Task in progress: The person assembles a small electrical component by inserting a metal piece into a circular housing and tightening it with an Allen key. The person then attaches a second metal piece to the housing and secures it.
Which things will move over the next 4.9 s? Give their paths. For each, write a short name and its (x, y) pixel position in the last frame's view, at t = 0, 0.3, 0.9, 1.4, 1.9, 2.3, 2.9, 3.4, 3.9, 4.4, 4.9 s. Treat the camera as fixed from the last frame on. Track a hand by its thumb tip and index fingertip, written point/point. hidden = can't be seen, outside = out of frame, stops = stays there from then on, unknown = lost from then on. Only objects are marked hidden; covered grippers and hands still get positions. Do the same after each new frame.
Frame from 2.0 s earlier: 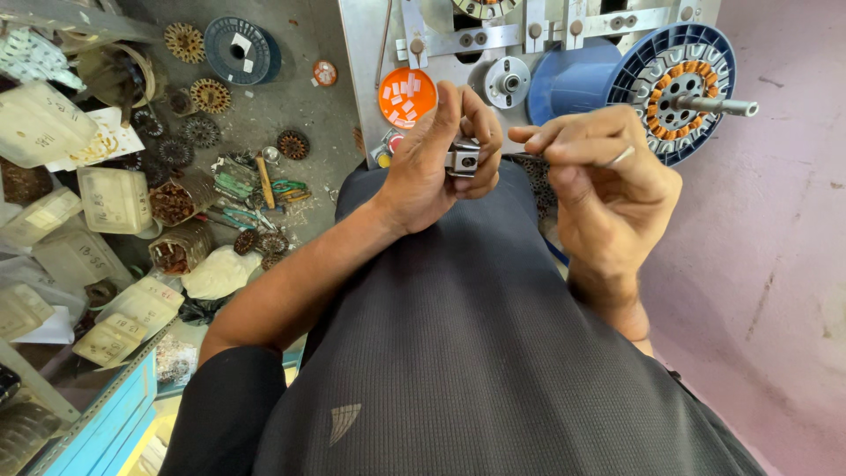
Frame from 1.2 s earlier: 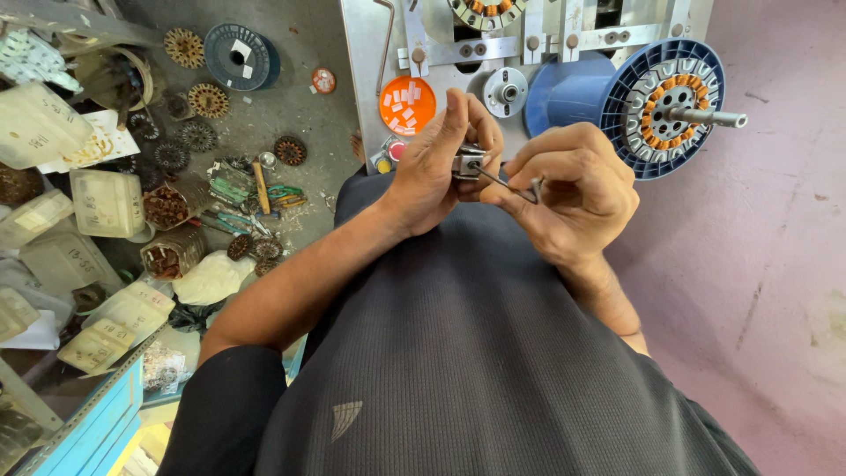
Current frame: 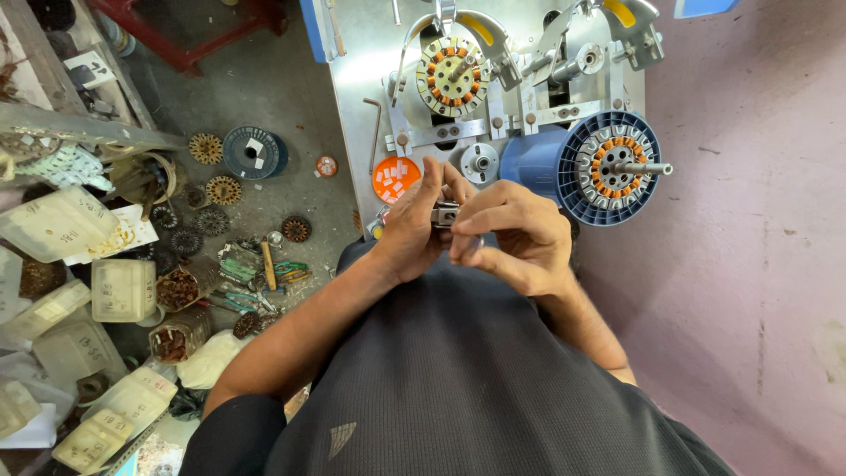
small slotted metal block: (446, 216) (450, 218) (424, 206) (431, 219) (434, 209) (446, 214) (446, 223) (444, 218) (442, 214) (438, 210) (457, 188)
small Allen key: (473, 242) (468, 240) (557, 222) (491, 251) (490, 238) (478, 219) (473, 231) (488, 223) (499, 222) (498, 216) (485, 188)
left hand: (422, 159)/(459, 198) (429, 161)/(465, 202) (431, 172)/(443, 185) (431, 196)/(449, 192) (431, 178)/(445, 188) (440, 192)/(451, 181) (446, 213)/(445, 182) (443, 203)/(441, 177) (439, 199)/(435, 178) (441, 183)/(441, 172) (435, 157)/(449, 159)
right hand: (469, 258)/(471, 231) (470, 229)/(469, 227) (566, 224)/(572, 213) (500, 251)/(514, 246) (490, 243)/(504, 240) (507, 210)/(493, 205) (516, 229)/(484, 214) (506, 240)/(483, 226) (508, 229)/(482, 221) (495, 224)/(469, 216) (460, 213)/(478, 173)

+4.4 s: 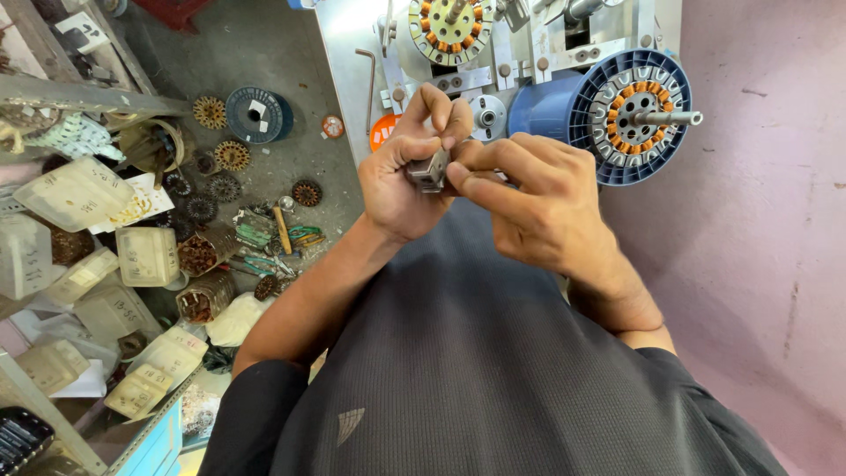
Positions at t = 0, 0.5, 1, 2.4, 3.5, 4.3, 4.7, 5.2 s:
small slotted metal block: (430, 169) (452, 143) (460, 141) (454, 155) (450, 122) (456, 139) (456, 145) (444, 139)
small Allen key: (497, 175) (484, 142) (492, 138) (489, 167) (480, 164) (501, 144) (485, 159) (479, 151)
left hand: (431, 138)/(432, 126) (426, 108)/(443, 110) (428, 119)/(458, 124) (432, 141)/(454, 139) (456, 131)/(459, 94) (427, 116)/(461, 136) (421, 117)/(466, 144) (443, 142)/(458, 134)
right hand: (494, 183)/(463, 175) (456, 172)/(473, 124) (503, 142)/(485, 118) (490, 177)/(481, 148) (487, 170)/(475, 128) (508, 159)/(496, 133) (488, 161)/(483, 133) (483, 159)/(481, 130)

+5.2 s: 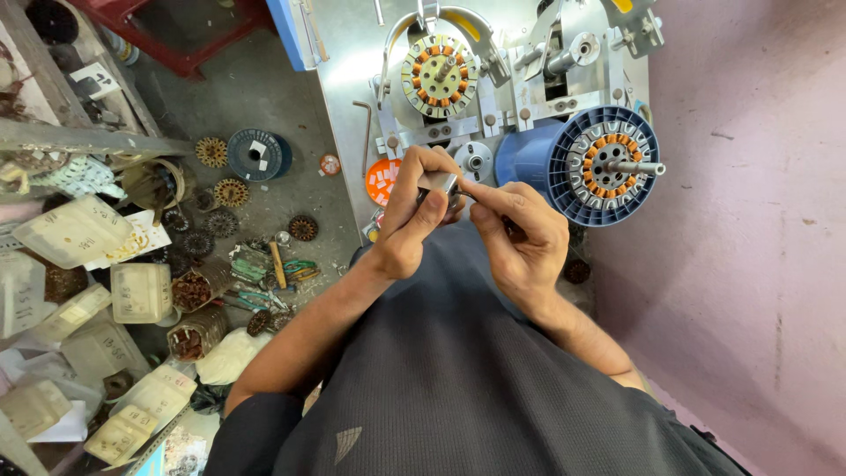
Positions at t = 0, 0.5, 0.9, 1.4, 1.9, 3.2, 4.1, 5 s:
small slotted metal block: (439, 188) (431, 200) (434, 205) (433, 202) (451, 196) (495, 212) (476, 172) (425, 200)
small Allen key: (471, 197) hidden hidden hidden (479, 205) (529, 247) (524, 206) (465, 216)
left hand: (438, 192)/(451, 182) (411, 158)/(441, 195) (429, 165)/(442, 199) (410, 150)/(444, 197) (432, 158)/(464, 190) (468, 210)/(494, 197) (443, 155)/(466, 155) (412, 170)/(426, 185)
right hand: (474, 204)/(472, 179) (456, 213)/(448, 191) (457, 216)/(446, 196) (459, 215)/(450, 195) (477, 206)/(485, 186) (478, 233)/(527, 196) (467, 201)/(509, 144) (446, 205)/(439, 187)

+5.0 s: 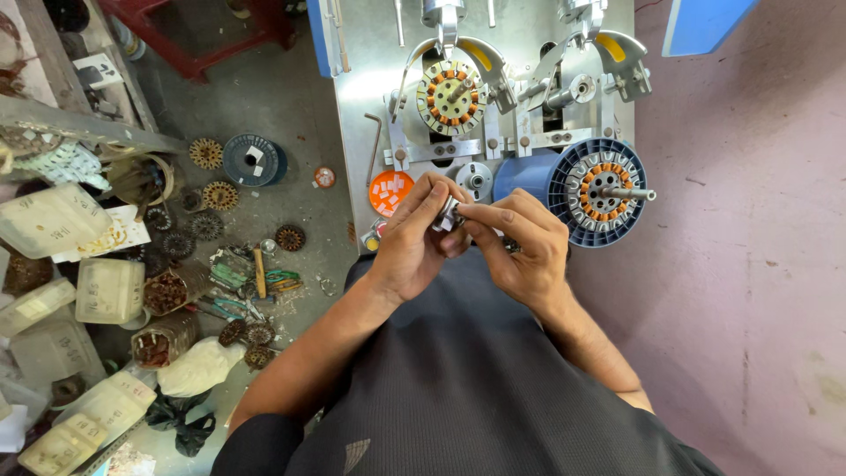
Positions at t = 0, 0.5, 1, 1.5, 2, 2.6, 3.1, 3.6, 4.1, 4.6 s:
small slotted metal block: (448, 214) (439, 213) (432, 224) (424, 214) (415, 215) (393, 216) (456, 213) (540, 228) (711, 235) (720, 230)
small Allen key: (489, 231) (479, 231) (456, 234) (443, 220) (435, 214) (441, 191) (449, 195) (458, 199) stops
left hand: (438, 185)/(450, 201) (429, 183)/(442, 201) (437, 191)/(444, 217) (417, 187)/(429, 203) (410, 192)/(413, 204) (381, 191)/(401, 206) (446, 203)/(453, 214) (522, 204)/(539, 223) (606, 237)/(620, 176) (619, 217)/(632, 192)
right hand: (468, 221)/(466, 203) (458, 223)/(458, 207) (455, 232)/(453, 214) (444, 211)/(442, 200) (433, 212)/(431, 202) (431, 193)/(435, 191) (425, 200)/(431, 196) (532, 250)/(565, 198) (707, 246)/(720, 219) (714, 240)/(734, 218)

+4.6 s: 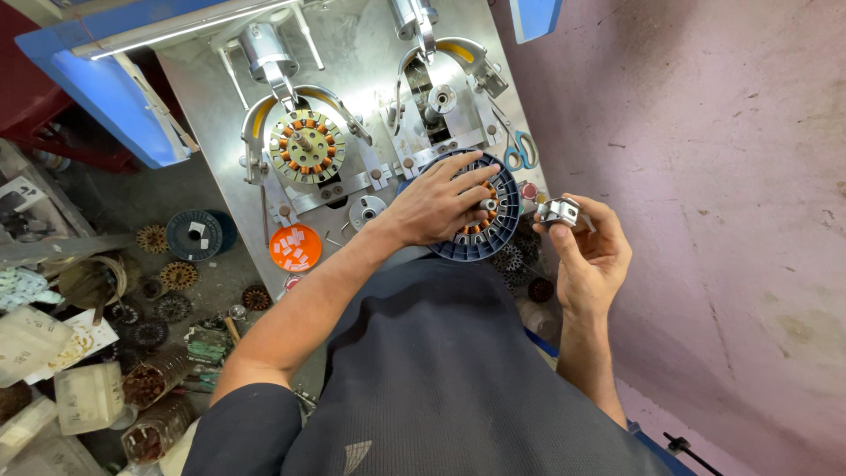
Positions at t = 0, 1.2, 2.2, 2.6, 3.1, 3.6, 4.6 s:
small slotted metal block: (559, 212) (370, 243) (347, 213) (358, 209) (470, 209) (515, 199) (409, 234)
copper-wound stator with shaft: (473, 206) (262, 254) (320, 223) (323, 219) (428, 220) (475, 199) (467, 193)
left hand: (487, 217)/(491, 191) (283, 260)/(271, 246) (304, 179)/(280, 172) (305, 176)/(283, 177) (432, 184)/(410, 173) (486, 178)/(469, 159) (406, 246)/(407, 215)
right hand: (556, 222)/(568, 197) (364, 255)/(367, 213) (341, 215)/(341, 203) (359, 214)/(359, 200) (472, 225)/(470, 202) (515, 216)/(518, 191) (418, 247)/(418, 214)

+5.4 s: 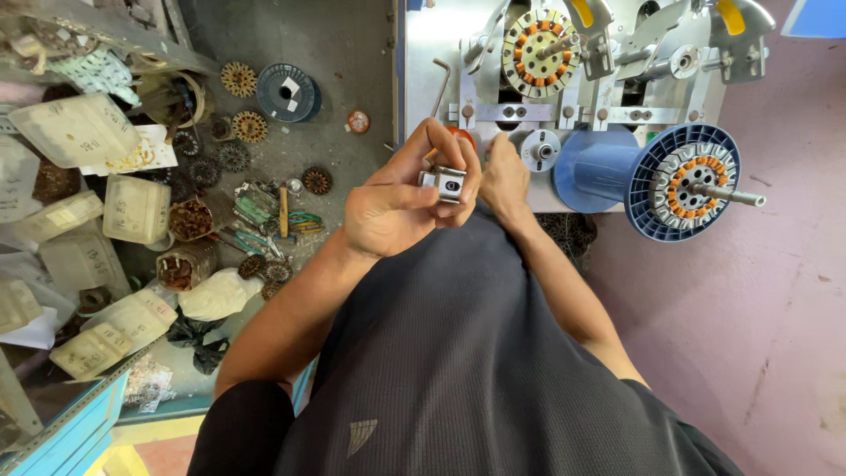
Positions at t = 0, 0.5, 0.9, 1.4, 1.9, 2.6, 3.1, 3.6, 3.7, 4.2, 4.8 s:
small slotted metal block: (444, 184) (477, 180) (484, 201) (490, 181) (490, 187) (499, 189) (480, 145) (492, 154) (491, 166) (492, 173) (492, 179)
small Allen key: (501, 190) (510, 212) (528, 216) (530, 203) (527, 206) (523, 205) (532, 182) (533, 189) (527, 189) (534, 198) (528, 200)
left hand: (425, 175)/(451, 167) (467, 142)/(483, 156) (476, 153)/(487, 187) (476, 143)/(492, 169) (494, 147)/(495, 171) (503, 136)/(497, 180) (468, 120)/(504, 123) (498, 122)/(482, 140) (503, 128)/(477, 146) (493, 117)/(491, 145) (493, 124)/(503, 142)
right hand: (473, 153)/(493, 146) (500, 207)/(512, 193) (500, 209)/(511, 196) (507, 198)/(514, 184) (504, 201)/(508, 186) (498, 201)/(519, 186) (521, 185)/(530, 177) (521, 189)/(532, 179) (517, 189)/(527, 178) (507, 191)/(518, 181) (507, 193)/(514, 187)

